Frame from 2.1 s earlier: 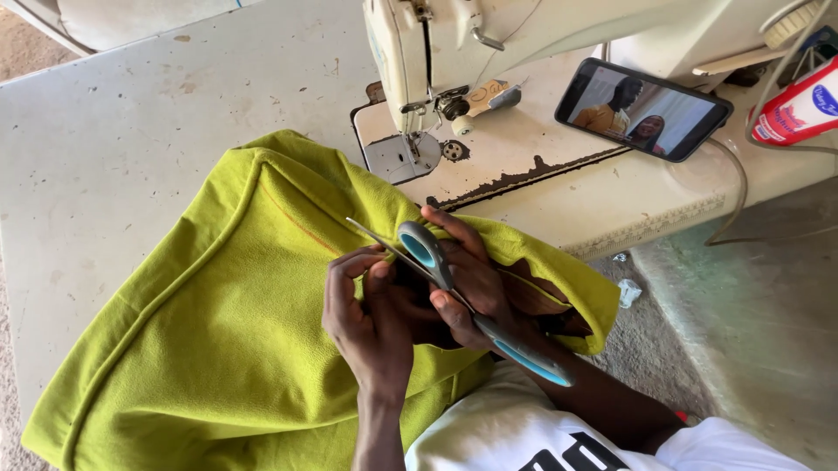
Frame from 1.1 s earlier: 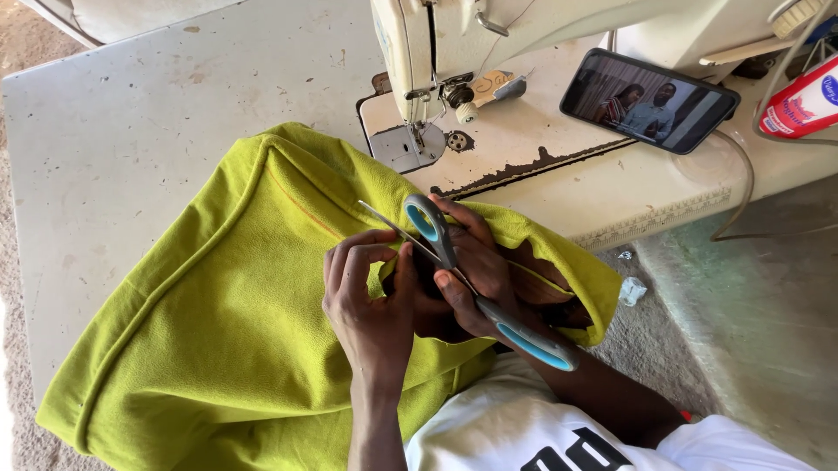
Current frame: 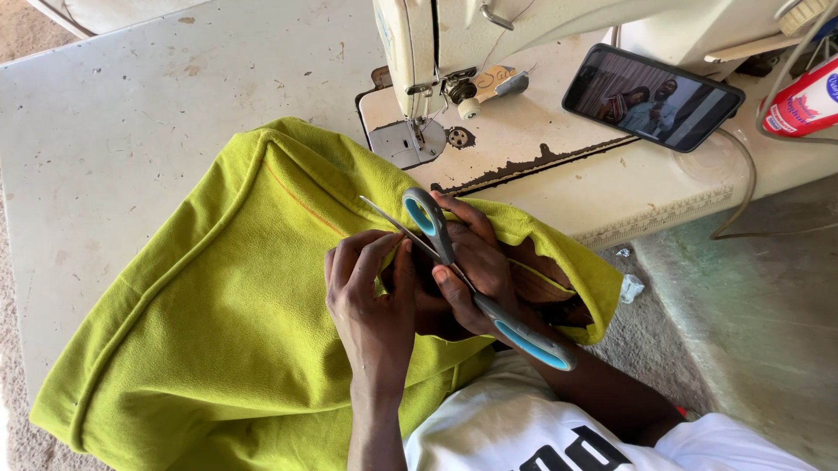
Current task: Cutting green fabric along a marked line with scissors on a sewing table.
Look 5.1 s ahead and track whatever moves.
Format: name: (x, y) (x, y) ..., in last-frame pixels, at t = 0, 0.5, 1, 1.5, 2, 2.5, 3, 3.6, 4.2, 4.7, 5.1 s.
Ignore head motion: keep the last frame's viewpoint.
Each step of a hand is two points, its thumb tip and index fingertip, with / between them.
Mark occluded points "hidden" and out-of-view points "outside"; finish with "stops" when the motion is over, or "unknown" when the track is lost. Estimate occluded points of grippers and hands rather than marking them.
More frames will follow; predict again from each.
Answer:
left hand: (405, 242)/(404, 239) (405, 242)/(404, 241) (405, 243)/(404, 240) (405, 244)/(404, 241) (405, 244)/(404, 241) (405, 245)/(404, 241) (405, 245)/(404, 242) (403, 243)/(403, 243) (395, 245)/(394, 246) (373, 252)/(373, 252) (361, 249)/(365, 247)

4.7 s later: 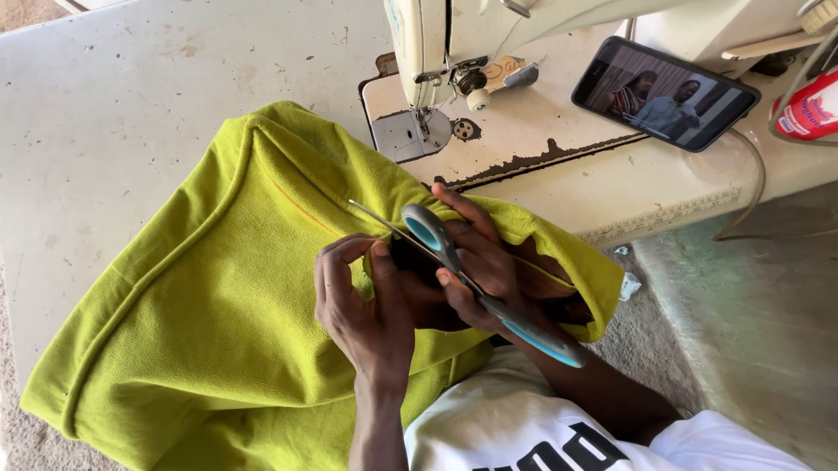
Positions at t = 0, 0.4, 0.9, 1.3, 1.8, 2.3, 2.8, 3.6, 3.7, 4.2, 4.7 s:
grey and blue scissors: (462, 276) (463, 266) (457, 264) (458, 266) (459, 264) (461, 267) (465, 267) (462, 260) (459, 258) (458, 261) (426, 272)
left hand: (374, 247)/(375, 247) (361, 244)/(365, 241) (407, 237)/(391, 234) (399, 251)/(396, 242) (399, 244)/(396, 242) (391, 241)/(391, 241) (390, 243)/(387, 238) (365, 246)/(371, 244) (365, 240)/(372, 235) (391, 238)/(383, 234) (372, 244)/(374, 234)
right hand: (439, 270)/(439, 275) (441, 268)/(431, 267) (438, 264)/(440, 273) (443, 269)/(440, 273) (446, 264)/(439, 272) (446, 267)/(434, 268) (445, 267)/(429, 263) (449, 261)/(437, 269) (447, 260)/(435, 267) (445, 261)/(434, 267) (410, 264)/(416, 272)

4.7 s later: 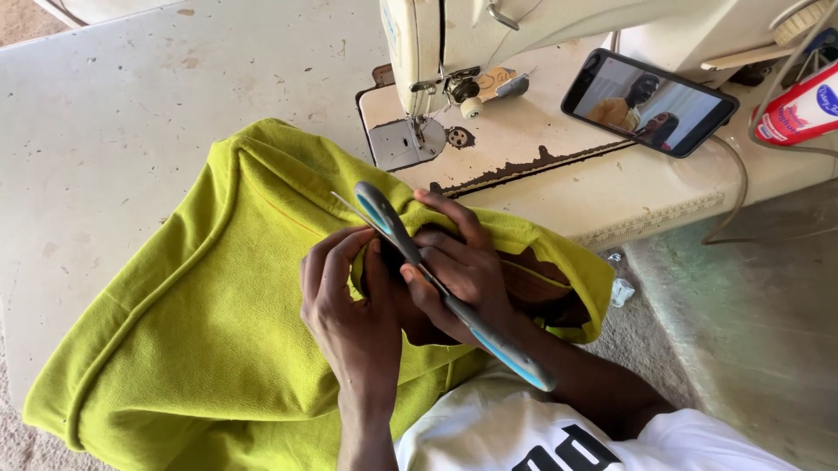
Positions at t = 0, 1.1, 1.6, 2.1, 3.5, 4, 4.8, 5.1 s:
grey and blue scissors: (424, 271) (431, 267) (432, 261) (430, 260) (428, 309) (432, 252) (438, 270) (440, 275)
green fabric garment: (278, 311) (273, 299) (273, 299) (272, 298) (276, 328) (288, 326) (284, 324) (282, 318)
left hand: (372, 245)/(373, 235) (345, 241)/(350, 238) (347, 252)/(352, 245) (348, 250)/(352, 244) (368, 275)/(373, 275) (396, 262)/(383, 255) (397, 256)/(388, 268) (378, 253)/(379, 270)
right hand: (409, 263)/(415, 272) (416, 266)/(420, 269) (420, 264)/(424, 268) (417, 260)/(421, 265) (410, 320)/(390, 293) (408, 251)/(403, 269) (417, 263)/(400, 240) (427, 278)/(405, 251)

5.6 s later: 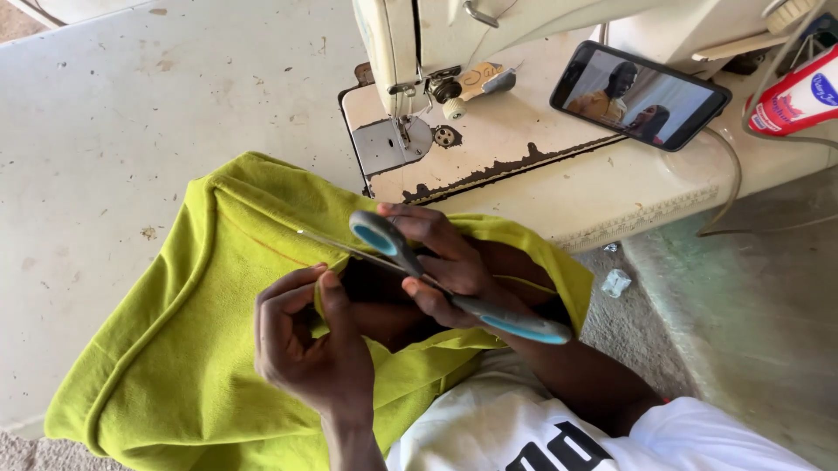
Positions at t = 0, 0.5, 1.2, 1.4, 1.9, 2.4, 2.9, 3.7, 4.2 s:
grey and blue scissors: (424, 279) (429, 270) (424, 275) (420, 298) (394, 264) (389, 268) (391, 265) (389, 270) (389, 273)
left hand: (323, 271)/(327, 297) (366, 257)/(363, 270) (364, 257)/(361, 254) (354, 259)/(354, 259) (358, 256)/(349, 253) (342, 251)/(338, 256) (340, 260)/(339, 255) (336, 250)/(333, 255) (328, 252)/(326, 260)
right hand: (411, 282)/(394, 272) (416, 273)/(396, 265) (413, 280)/(411, 283) (405, 300)/(404, 295) (381, 264)/(352, 241) (375, 272)/(362, 263) (379, 268)/(372, 273) stops

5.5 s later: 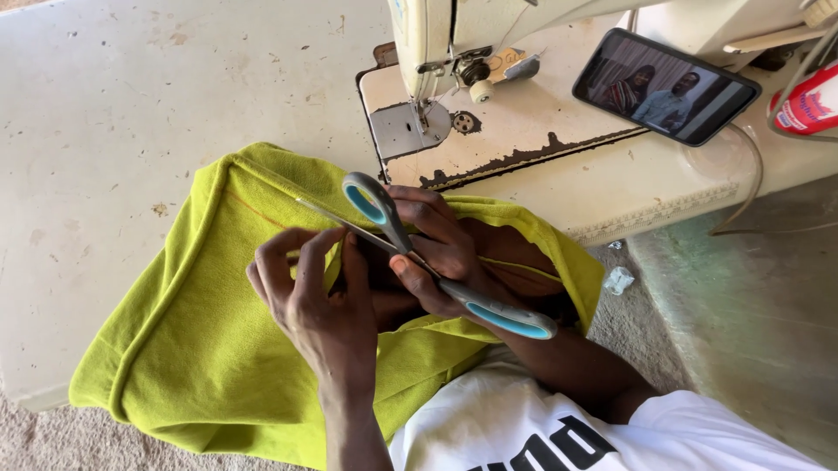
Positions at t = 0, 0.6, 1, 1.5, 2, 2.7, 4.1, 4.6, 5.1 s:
grey and blue scissors: (412, 256) (406, 260) (404, 263) (405, 253) (432, 251) (400, 262) (400, 257) (399, 260) (397, 264)
green fabric garment: (270, 321) (267, 327) (261, 316) (248, 317) (263, 319) (260, 324) (265, 325) (265, 334) (268, 339)
left hand: (346, 234)/(344, 230) (342, 233)/(336, 235) (334, 235)/(330, 236) (293, 244)/(290, 256) (352, 241)/(344, 232) (351, 248)/(342, 244) (341, 244)/(340, 240) (333, 240)/(329, 239) (331, 242)/(332, 244)
right hand: (399, 259)/(397, 266) (390, 262)/(389, 266) (378, 265)/(382, 261) (391, 254)/(382, 255) (417, 249)/(389, 230) (388, 272)/(359, 242) (386, 259)/(353, 222) (381, 264)/(362, 259) (379, 267)/(354, 254)

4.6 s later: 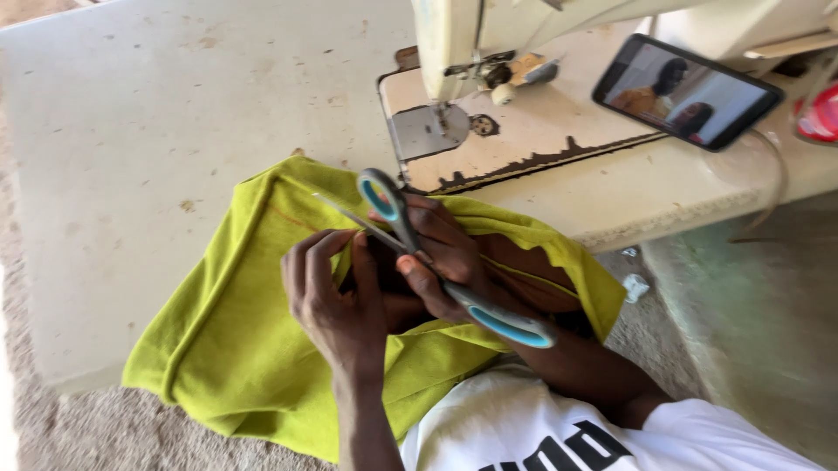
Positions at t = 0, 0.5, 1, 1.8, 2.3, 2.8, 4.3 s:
grey and blue scissors: (420, 256) (419, 261) (413, 257) (412, 250) (415, 251) (413, 258) (476, 254)
green fabric garment: (291, 324) (293, 330) (285, 296) (287, 314) (287, 317) (284, 323) (320, 322)
left hand: (356, 236)/(352, 235) (354, 238)/(356, 240) (340, 246)/(343, 249) (363, 241)/(354, 233) (348, 236)/(350, 236) (342, 237)/(345, 233) (350, 267)/(327, 258)
right hand: (404, 260)/(384, 255) (402, 263)/(377, 251) (402, 259)/(381, 238) (405, 252)/(381, 237) (407, 254)/(392, 248) (403, 262)/(383, 244) (451, 257)/(445, 267)

